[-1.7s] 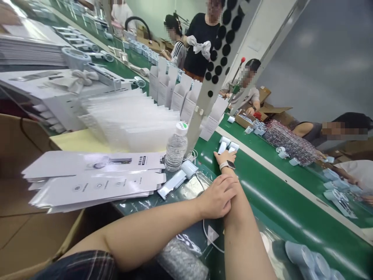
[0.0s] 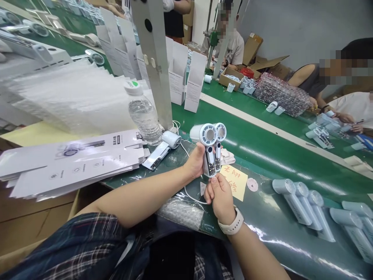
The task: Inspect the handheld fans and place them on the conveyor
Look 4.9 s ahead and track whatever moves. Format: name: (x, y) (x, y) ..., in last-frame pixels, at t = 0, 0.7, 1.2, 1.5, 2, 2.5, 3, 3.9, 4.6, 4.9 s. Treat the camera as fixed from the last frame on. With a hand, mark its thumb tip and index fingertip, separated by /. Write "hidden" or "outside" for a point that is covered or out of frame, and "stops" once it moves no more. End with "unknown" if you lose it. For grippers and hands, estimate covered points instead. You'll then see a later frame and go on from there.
light blue handheld fan: (207, 146) (200, 144) (201, 145) (206, 150) (207, 147) (219, 171) (220, 173) (216, 149) (220, 153) (220, 152)
light blue handheld fan: (219, 143) (216, 142) (215, 143) (218, 143) (218, 149) (228, 183) (225, 188) (243, 164) stops
white wiping cloth: (227, 156) (227, 156) (227, 156) (227, 156) (225, 157) (243, 182) (241, 176) hidden hidden hidden
white charging cable: (192, 199) (194, 194) (194, 194) (196, 196) (204, 192) stops
left hand: (196, 142)/(212, 152) (188, 134)/(206, 152) (190, 137)/(207, 151) (197, 147)/(211, 155) (198, 136)/(208, 153) (214, 162)/(217, 185) (214, 165)/(218, 186) (216, 146)/(216, 155) (224, 170)/(220, 157) (223, 170)/(221, 156)
right hand: (213, 173)/(210, 184) (217, 172)/(214, 182) (215, 172)/(212, 181) (217, 170)/(214, 182) (228, 166)/(225, 160) (246, 167)/(238, 152) (246, 165)/(234, 159) (232, 175)/(233, 159) (231, 176)/(230, 168) (232, 173)/(231, 167)

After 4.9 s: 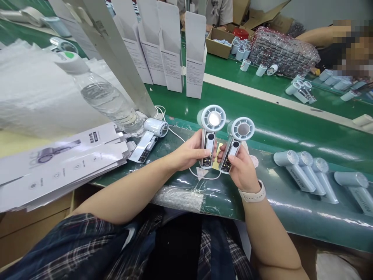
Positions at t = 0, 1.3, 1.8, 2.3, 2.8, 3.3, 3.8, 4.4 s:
light blue handheld fan: (210, 132) (207, 131) (209, 127) (211, 136) (219, 138) (210, 139) (216, 138) (219, 143)
light blue handheld fan: (237, 141) (235, 143) (222, 151) (233, 146) (241, 147) (240, 149) (246, 148) (244, 149)
left hand: (214, 152)/(212, 137) (213, 144)/(207, 136) (211, 140)/(206, 132) (210, 137)/(208, 135) (211, 151)/(216, 136) (210, 145)/(215, 140) (212, 148)/(214, 138) (213, 149)/(212, 143)
right hand: (227, 153)/(226, 146) (227, 150)/(226, 146) (204, 163)/(211, 160) (240, 147)/(228, 144) (249, 150)/(232, 146) (246, 147)/(231, 148) (255, 148)/(240, 145) (247, 144)/(238, 142)

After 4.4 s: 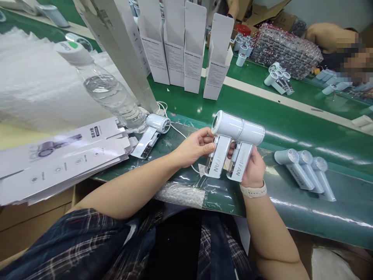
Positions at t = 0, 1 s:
right hand: (250, 142)/(240, 140) (254, 144)/(250, 139)

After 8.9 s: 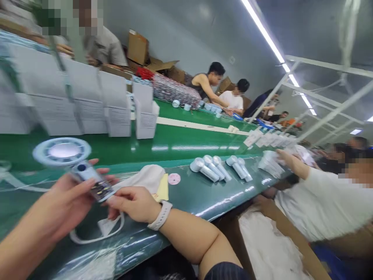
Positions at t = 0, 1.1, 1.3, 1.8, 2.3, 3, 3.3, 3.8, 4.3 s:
light blue handheld fan: (76, 165) (97, 166) (94, 166) (94, 165) (81, 162) (134, 180) (134, 180) (133, 173) (151, 167)
white charging cable: (93, 240) (101, 239) (99, 240) (97, 241) (114, 225) (122, 222) stops
left hand: (115, 176)/(104, 165) (116, 180)/(109, 164) (113, 179)/(106, 164) (114, 180)/(106, 164) (106, 172)/(97, 164) (138, 202)/(138, 181) (139, 200)/(141, 179) (141, 195)/(136, 174) (130, 189)/(146, 175)
right hand: (107, 203)/(108, 210) (114, 197)/(119, 205) (109, 202)/(119, 208) (111, 199)/(116, 207) (128, 185)/(133, 180) (126, 193)/(138, 159) (125, 192)/(138, 158) (135, 184)/(144, 157) (166, 162)/(164, 157)

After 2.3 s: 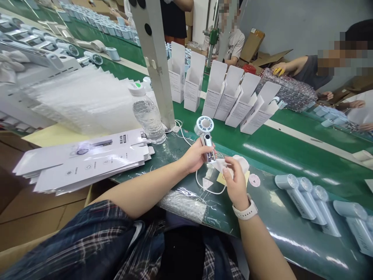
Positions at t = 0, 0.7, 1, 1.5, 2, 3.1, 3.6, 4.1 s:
light blue handheld fan: (206, 137) (228, 166) (228, 165) (228, 159) (245, 163) (253, 171) (270, 186) (293, 206)
left hand: (216, 151)/(211, 141) (227, 187)/(229, 168) (228, 185)/(231, 167) (228, 181)/(227, 160) (228, 173)/(236, 166) (229, 186)/(230, 167) (225, 179)/(227, 175) (219, 179)/(225, 177)
right hand: (224, 167)/(224, 164) (224, 175)/(234, 149) (224, 173)/(234, 149) (230, 170)/(238, 149) (262, 166)/(256, 158) (269, 164)/(249, 155) unknown

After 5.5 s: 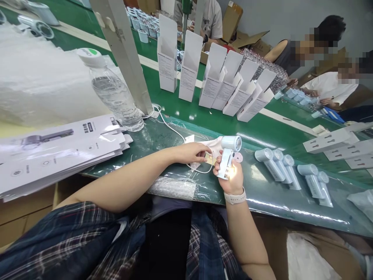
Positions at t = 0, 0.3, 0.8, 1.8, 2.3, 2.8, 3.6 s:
light blue handheld fan: (228, 154) (230, 154) (238, 159) (240, 167) (238, 168) (310, 171) hidden
left hand: (206, 160)/(211, 154) (205, 161)/(210, 155) (205, 162)/(210, 157) (206, 163)/(210, 158) (207, 155)/(207, 151) (209, 150)/(208, 148) (208, 148)/(208, 147)
right hand: (230, 157)/(222, 152) (232, 157)/(224, 152) (250, 158)/(230, 158) (248, 163)/(222, 160) (239, 169)/(229, 167) (309, 163)/(314, 164) (276, 168)/(290, 164)

